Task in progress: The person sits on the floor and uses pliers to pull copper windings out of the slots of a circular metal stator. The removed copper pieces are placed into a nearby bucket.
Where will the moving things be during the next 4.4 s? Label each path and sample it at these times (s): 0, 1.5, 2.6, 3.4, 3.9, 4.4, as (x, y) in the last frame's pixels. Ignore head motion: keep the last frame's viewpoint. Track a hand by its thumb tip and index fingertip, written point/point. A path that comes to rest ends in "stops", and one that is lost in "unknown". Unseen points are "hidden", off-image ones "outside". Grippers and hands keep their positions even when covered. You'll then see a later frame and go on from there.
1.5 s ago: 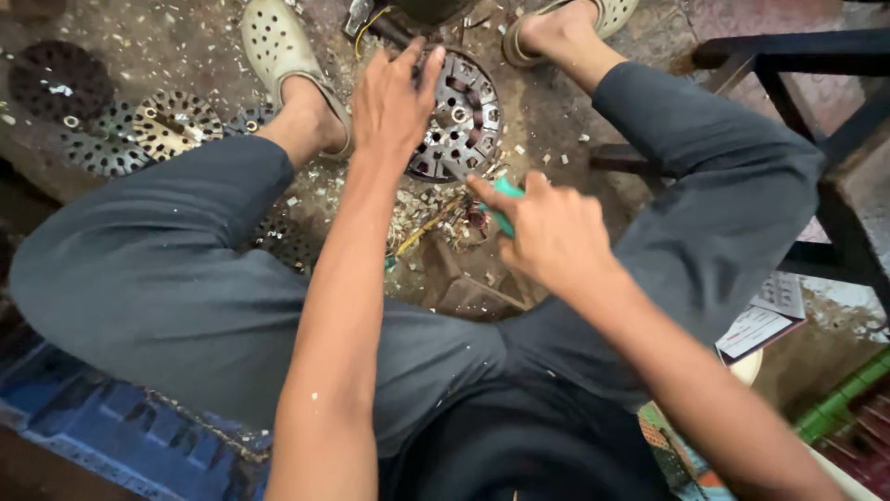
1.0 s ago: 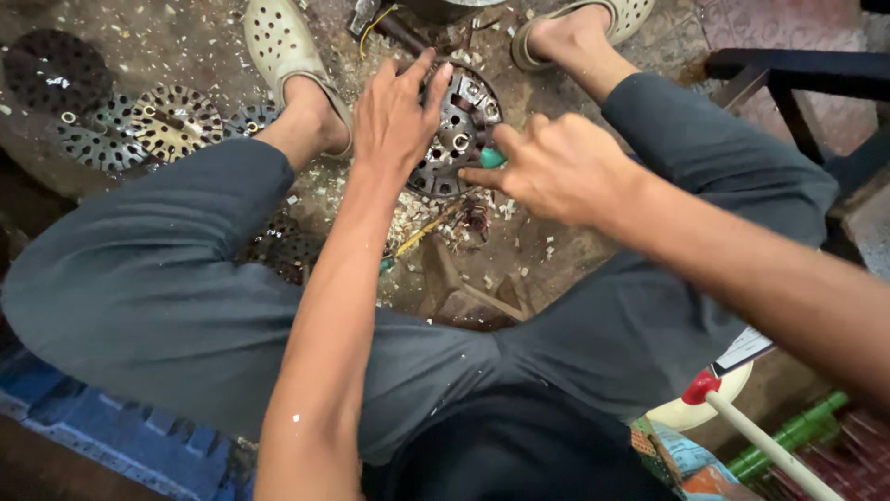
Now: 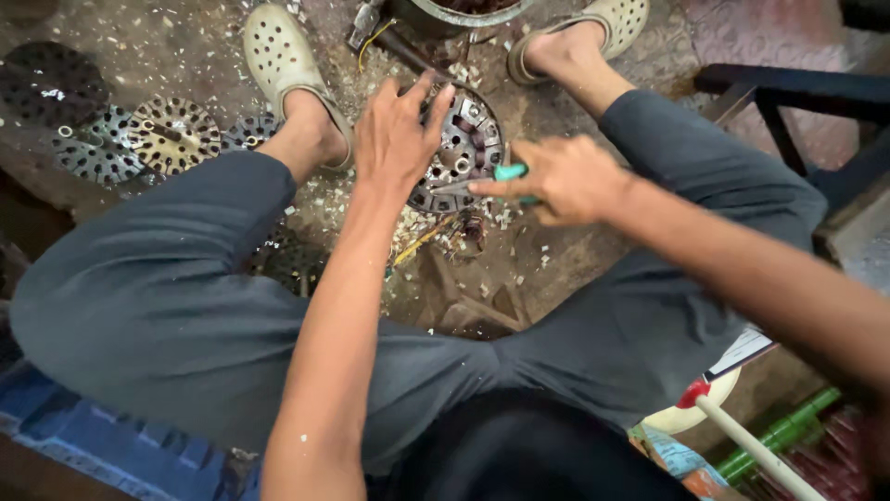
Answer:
teal-handled needle-nose pliers: (494, 178) (545, 247) (517, 208) (513, 213) (555, 218) (518, 212)
circular slotted metal stator: (445, 150) (497, 188) (481, 183) (481, 176) (490, 182) (489, 188)
left hand: (451, 95)/(430, 72) (389, 174)/(355, 163) (459, 130)/(435, 113) (452, 127)/(434, 111) (450, 127)/(435, 115) (445, 127)/(436, 128)
right hand: (523, 212)/(453, 193) (541, 285)/(549, 221) (509, 246)/(518, 180) (511, 250)/(518, 180) (528, 245)/(575, 189) (515, 253)/(519, 177)

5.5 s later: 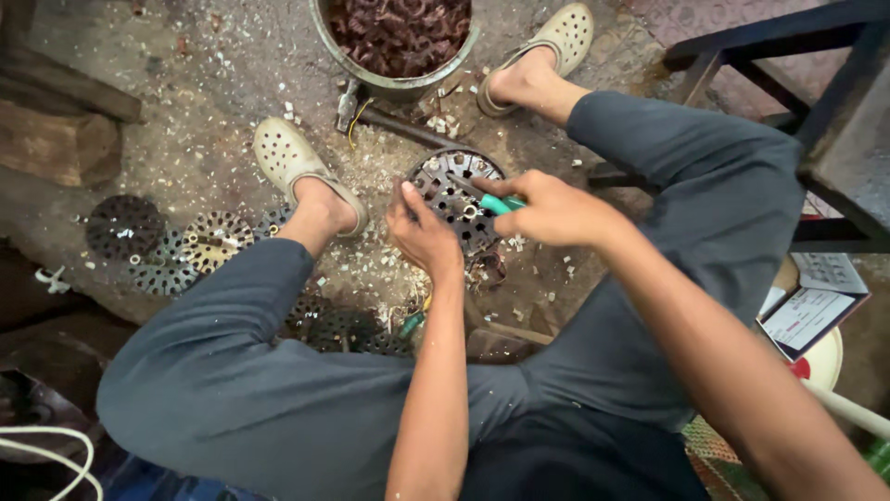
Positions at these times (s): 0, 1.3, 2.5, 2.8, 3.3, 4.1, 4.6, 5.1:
teal-handled needle-nose pliers: (489, 202) (504, 216) (500, 207) (479, 206) (476, 198) (575, 268) (566, 230) (534, 259)
circular slotted metal stator: (453, 203) (461, 205) (459, 206) (452, 198) (450, 198) (479, 224) (474, 206) (455, 220)
left hand: (408, 185)/(399, 179) (407, 185)/(417, 188) (406, 187)/(413, 187) (405, 185)/(417, 188) (405, 182)/(415, 186) (471, 162)/(454, 147) (419, 165)/(415, 177) (445, 144)/(432, 138)
right hand: (501, 229)/(472, 182) (510, 249)/(493, 189) (511, 250)/(486, 182) (481, 228)/(471, 179) (454, 173)/(452, 192) (583, 311)/(553, 263) (580, 273)/(554, 242) (559, 282)/(536, 254)

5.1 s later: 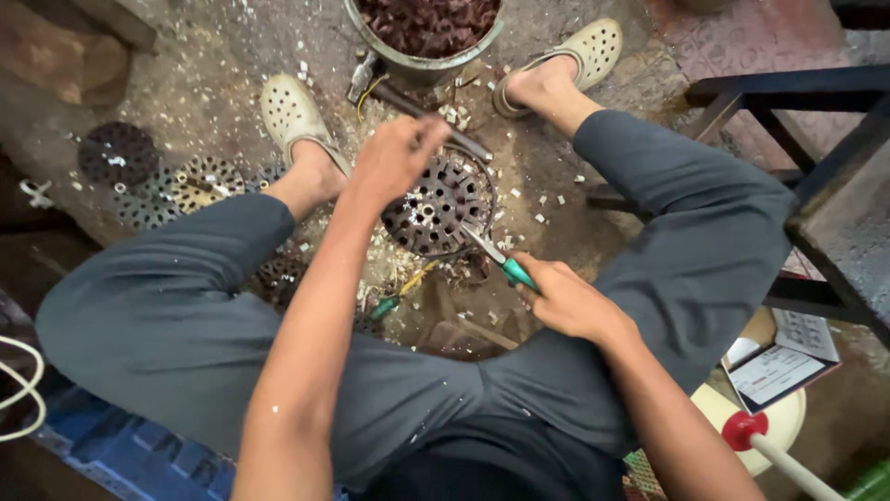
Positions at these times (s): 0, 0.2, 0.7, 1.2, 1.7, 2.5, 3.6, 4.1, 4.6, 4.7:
teal-handled needle-nose pliers: (506, 263) (502, 253) (484, 253) (477, 262) (467, 267) (526, 96) (480, 258) (497, 263) (488, 252) (483, 246)
circular slotted metal stator: (434, 205) (431, 195) (435, 197) (434, 206) (449, 207) (441, 199) (455, 200) (449, 190) (454, 196) (457, 197)
left hand: (442, 130)/(432, 124) (392, 120)/(398, 150) (406, 137)/(405, 145) (421, 151)/(419, 146) (426, 152)/(415, 152) (412, 147)/(409, 144) (444, 163)/(430, 146) (436, 153)/(420, 136) (443, 159)/(427, 144) (443, 162)/(427, 147)
right hand: (526, 290)/(509, 259) (520, 281)/(513, 243) (477, 251)/(462, 267) (485, 303)/(475, 258) (469, 284)/(438, 268) (537, 127)/(539, 92) (483, 288)/(475, 228) (491, 281)/(500, 218) (501, 281)/(480, 225) (496, 273)/(482, 226)

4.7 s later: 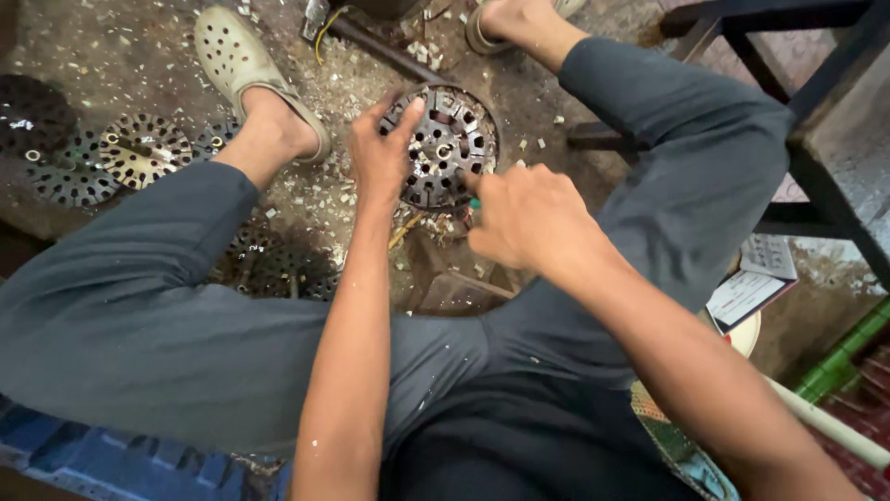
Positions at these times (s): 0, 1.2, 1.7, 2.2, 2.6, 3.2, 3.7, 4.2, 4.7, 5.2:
teal-handled needle-nose pliers: (476, 200) (524, 184) (552, 142) (500, 235) (543, 217) (503, 205) (482, 177) (487, 179) (484, 202) (492, 197)
circular slotted metal stator: (437, 147) (458, 162) (443, 158) (438, 142) (451, 160) (446, 161) stops
left hand: (419, 106)/(397, 90) (433, 123)/(417, 109) (430, 132)/(400, 116) (411, 143)/(383, 102) (459, 158)/(455, 137) (408, 136)/(409, 112) (442, 106)/(413, 96) (448, 96)/(413, 85) (467, 115)/(415, 84) (466, 115)/(410, 83)
right hand: (492, 229)/(471, 178) (540, 231)/(511, 188) (594, 212)/(551, 128) (497, 272)/(498, 198) (532, 251)/(544, 179) (504, 239)/(497, 170) (477, 213)/(474, 161) (482, 213)/(479, 151) (473, 236)/(480, 162) (496, 228)/(500, 147)

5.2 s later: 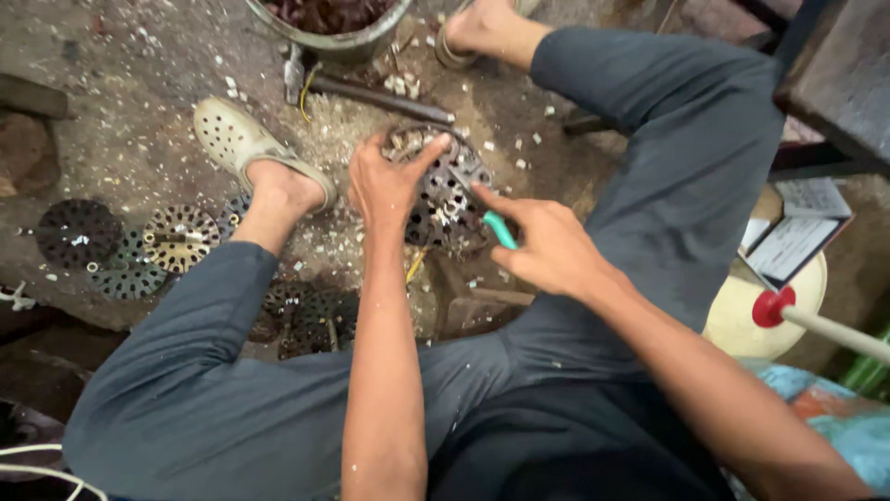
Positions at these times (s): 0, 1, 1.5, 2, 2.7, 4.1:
teal-handled needle-nose pliers: (491, 218) (553, 210) (543, 218) (504, 202) (493, 234) (410, 17)
circular slotted metal stator: (438, 191) (445, 196) (438, 187) (427, 192) (422, 194) (419, 187)
left hand: (449, 144)/(392, 126) (443, 210)/(431, 194) (426, 213)/(420, 180) (360, 170)/(349, 156) (370, 158)/(365, 149) (403, 164)/(373, 145)
right hand: (503, 246)/(485, 170) (548, 239)/(548, 169) (553, 263)/(518, 222) (554, 226)/(505, 183) (486, 222)/(478, 255) (436, 49)/(444, 20)

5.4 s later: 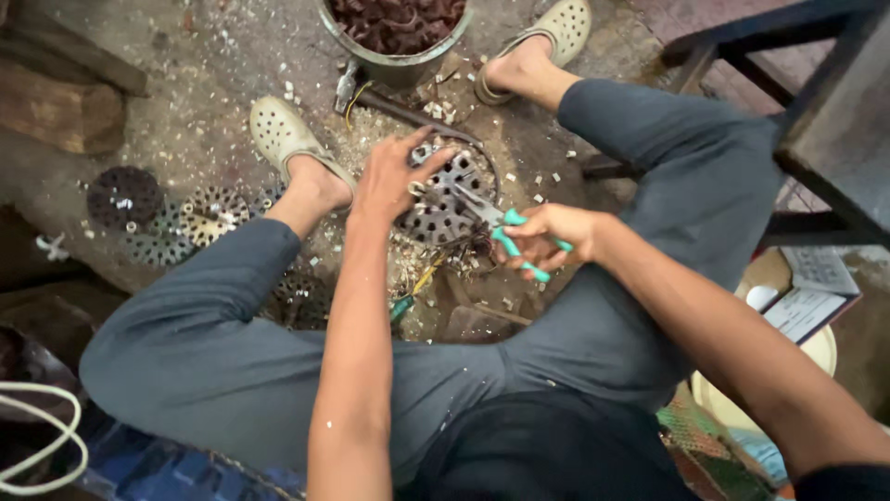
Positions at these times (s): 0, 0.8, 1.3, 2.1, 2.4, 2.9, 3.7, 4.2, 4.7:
teal-handled needle-nose pliers: (503, 227) (503, 238) (538, 220) (515, 163) (513, 225) (495, 213) (508, 204) (516, 62) (534, 62)
circular slotted metal stator: (441, 196) (441, 197) (439, 201) (427, 194) (425, 188) (427, 183) (432, 183) (432, 178) (435, 174)
left hand: (452, 164)/(427, 130) (454, 164)/(427, 137) (446, 164)/(419, 138) (382, 162)/(381, 162) (403, 135)/(398, 126) (389, 125)/(404, 134) (435, 158)/(412, 126) (435, 192)/(443, 156) (462, 188)/(446, 167)
right hand: (500, 240)/(500, 257) (540, 262)/(504, 252) (550, 264)/(535, 247) (534, 196)/(512, 181) (528, 244)/(508, 210) (507, 229)/(507, 212) (542, 215)/(529, 182) (538, 124)/(511, 106) (544, 116)/(525, 82)

